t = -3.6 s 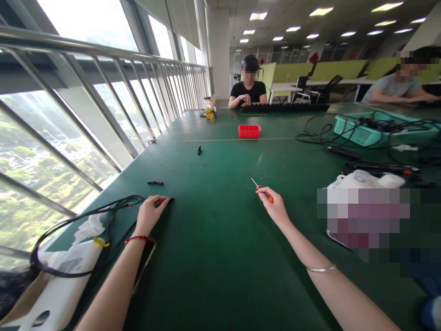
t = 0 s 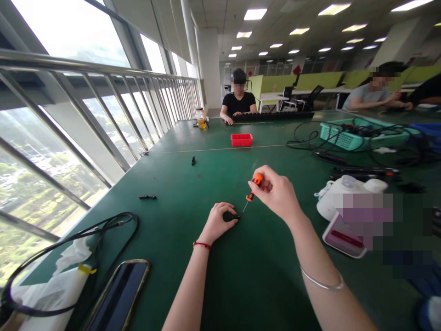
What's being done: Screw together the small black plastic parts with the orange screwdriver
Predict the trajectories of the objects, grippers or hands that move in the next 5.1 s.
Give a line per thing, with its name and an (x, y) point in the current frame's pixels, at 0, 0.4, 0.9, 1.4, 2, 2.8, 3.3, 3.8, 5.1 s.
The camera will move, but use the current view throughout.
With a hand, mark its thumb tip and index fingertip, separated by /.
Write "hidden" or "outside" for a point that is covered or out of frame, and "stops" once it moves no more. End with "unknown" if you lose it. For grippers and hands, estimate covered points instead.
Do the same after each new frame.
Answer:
left hand: (236, 220)/(236, 215) (236, 218)/(236, 216) (236, 218)/(236, 217) (236, 219)/(236, 217) (236, 219)/(237, 212) (220, 195)/(225, 203) unknown
right hand: (251, 182)/(257, 182) (244, 188)/(248, 187) (241, 188)/(247, 190) (243, 189)/(246, 191) (248, 191)/(247, 187) (246, 192)/(247, 186) (241, 195)/(248, 191) (243, 194)/(245, 189) (244, 186)/(246, 191)

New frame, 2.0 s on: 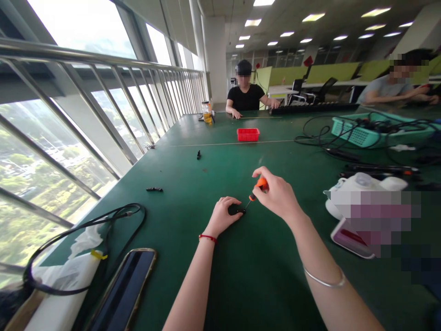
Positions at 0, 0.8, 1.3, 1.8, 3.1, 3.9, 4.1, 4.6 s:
left hand: (241, 214)/(242, 207) (228, 189)/(232, 197) unknown
right hand: (255, 186)/(254, 183) (253, 187)/(254, 181) (248, 190)/(255, 186) (250, 189)/(252, 184) (251, 181)/(253, 186) (248, 184)/(247, 182) (246, 182)/(250, 188) (250, 183)/(252, 186)

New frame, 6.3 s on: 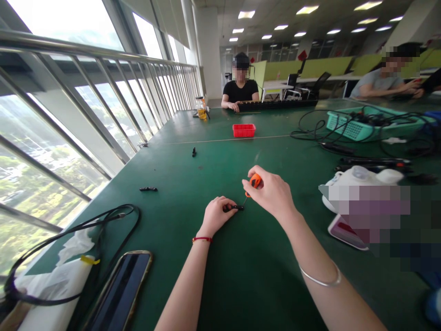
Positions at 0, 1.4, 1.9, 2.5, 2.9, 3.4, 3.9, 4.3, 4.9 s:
orange and black screwdriver: (253, 185) (250, 187) (246, 187) (241, 188) (237, 190) (241, 185) stops
right hand: (246, 181)/(251, 183) (244, 181)/(248, 187) (238, 181)/(245, 179) (233, 179)/(243, 185) (230, 179)/(236, 184) (238, 176)/(241, 174) (241, 179)/(242, 178) stops

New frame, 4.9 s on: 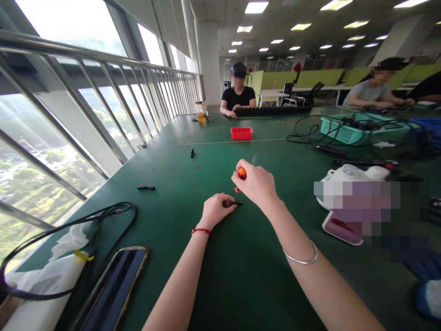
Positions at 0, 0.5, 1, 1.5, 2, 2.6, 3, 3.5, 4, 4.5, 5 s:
orange and black screwdriver: (240, 180) (240, 178) (236, 178) (232, 176) (234, 178) (239, 183) (259, 215) (256, 199) (247, 199) stops
right hand: (235, 172)/(239, 175) (234, 173)/(238, 173) (228, 168)/(235, 176) (226, 167)/(230, 172) (228, 170)/(232, 172) (233, 181)/(239, 190) (255, 212)/(249, 215) (253, 210)/(251, 203) (244, 208)/(243, 205) stops

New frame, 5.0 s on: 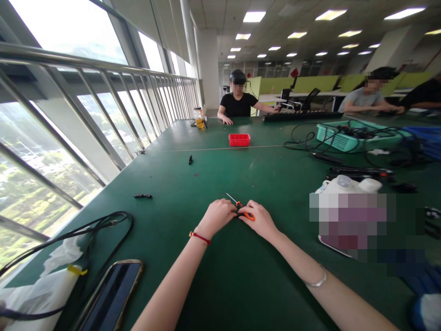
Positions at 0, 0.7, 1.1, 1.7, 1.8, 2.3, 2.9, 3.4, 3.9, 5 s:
orange and black screwdriver: (243, 210) (247, 213) (245, 226) (247, 223) (254, 217) (260, 210) (258, 211) stops
small black plastic part: (236, 212) (237, 216) (237, 216) (237, 216) (237, 216) (238, 218) (237, 218) (166, 217) (162, 218) (163, 219)
left hand: (235, 213)/(236, 215) (234, 231)/(235, 230) (237, 236)/(240, 234) (234, 234)/(235, 234) (234, 235)/(235, 234) (237, 225)/(238, 225) (236, 222)/(239, 222) (169, 221)/(168, 222) (159, 220)/(158, 221) (162, 223)/(158, 220)
right hand: (241, 217)/(238, 214) (242, 227)/(239, 219) (243, 234)/(240, 232) (244, 233)/(242, 228) (249, 225)/(246, 221) (258, 215)/(253, 214) (258, 216)/(252, 216) stops

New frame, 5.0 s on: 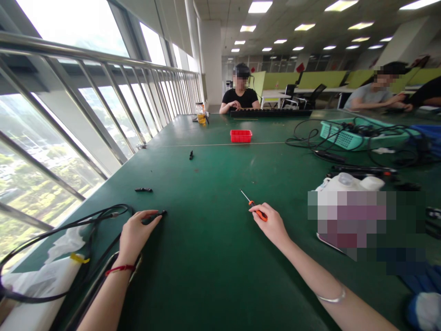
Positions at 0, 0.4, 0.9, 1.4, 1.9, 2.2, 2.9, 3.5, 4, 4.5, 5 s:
orange and black screwdriver: (256, 209) (257, 208) (260, 206) (255, 199) (253, 189) (250, 191) (250, 191) (249, 192) (245, 188) stops
small black plastic part: (162, 212) (206, 210) (229, 210) (228, 210) (229, 209) stops
left hand: (161, 216)/(158, 213) (204, 212)/(205, 211) (228, 213)/(229, 208) (228, 211)/(229, 209) (228, 212)/(230, 208) (228, 212)/(230, 209) (228, 212)/(230, 209) (229, 212)/(231, 209) stops
right hand: (255, 213)/(249, 213) (254, 214)/(250, 209) (259, 209)/(260, 205) (253, 199)/(254, 198) (248, 184)/(253, 187) (245, 186)/(250, 190) (245, 186)/(250, 190) (244, 187)/(249, 191) (242, 184)/(243, 177) (245, 182)/(247, 176) (240, 180)/(243, 176)

